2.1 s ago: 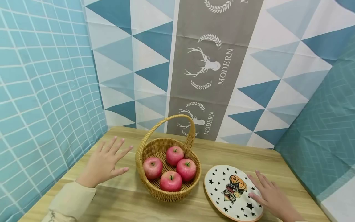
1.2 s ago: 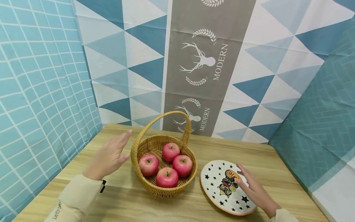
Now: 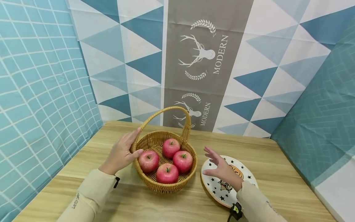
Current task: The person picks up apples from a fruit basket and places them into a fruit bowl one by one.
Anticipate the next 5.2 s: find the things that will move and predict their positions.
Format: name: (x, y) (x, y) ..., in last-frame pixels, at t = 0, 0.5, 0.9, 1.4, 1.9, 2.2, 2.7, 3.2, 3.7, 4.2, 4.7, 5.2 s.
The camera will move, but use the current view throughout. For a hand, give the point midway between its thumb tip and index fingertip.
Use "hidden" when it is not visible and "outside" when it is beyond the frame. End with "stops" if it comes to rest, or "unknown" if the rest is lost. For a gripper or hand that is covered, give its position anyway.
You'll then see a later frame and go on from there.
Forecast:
right hand: (201, 160) (185, 158) (174, 161) (164, 164) (157, 166) (156, 169) (156, 170) (157, 175) (157, 176) (158, 176) (159, 173) (160, 170)

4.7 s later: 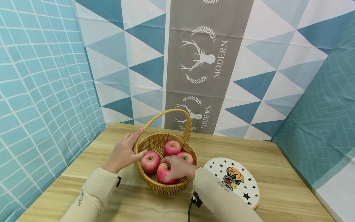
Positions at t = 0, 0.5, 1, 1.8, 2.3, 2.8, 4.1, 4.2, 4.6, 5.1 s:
red apple: (166, 173) (168, 172) (171, 168) (177, 170) (189, 165) (199, 162) (214, 164) (216, 164) (224, 165) (238, 167)
right hand: (160, 173) (162, 170) (164, 167) (171, 171) (183, 166) (193, 162) (209, 165) (211, 165) (220, 165) (234, 166)

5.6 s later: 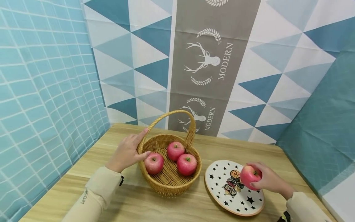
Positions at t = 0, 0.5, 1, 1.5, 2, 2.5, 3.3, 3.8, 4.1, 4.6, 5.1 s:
right hand: (245, 176) (245, 179) (245, 179) (243, 181) (243, 181) (242, 181) (242, 178) (242, 172) (239, 168) (233, 161) (222, 159)

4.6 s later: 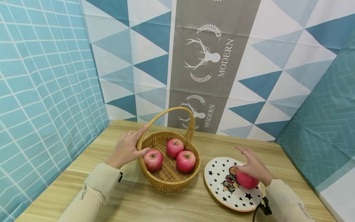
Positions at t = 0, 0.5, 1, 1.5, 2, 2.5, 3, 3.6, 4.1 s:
right hand: (232, 158) (221, 156) (205, 153) (198, 152) (186, 152) (179, 155) (176, 158) stops

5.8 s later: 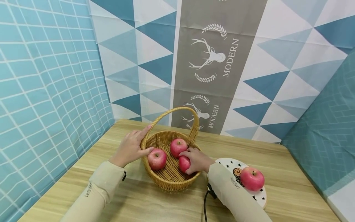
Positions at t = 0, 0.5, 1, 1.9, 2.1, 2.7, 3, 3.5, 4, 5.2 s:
red apple: (186, 163) (188, 159) (189, 158) (195, 154) (197, 154) (205, 155) (209, 156) (217, 159) (222, 163) (226, 161)
right hand: (180, 165) (182, 161) (183, 159) (190, 156) (191, 155) (198, 157) (203, 159) (211, 160) (215, 163) (220, 161)

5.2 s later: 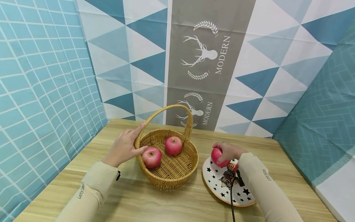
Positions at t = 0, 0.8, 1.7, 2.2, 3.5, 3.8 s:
right hand: (214, 157) (213, 159) (210, 155) (196, 140) (155, 149) (152, 152)

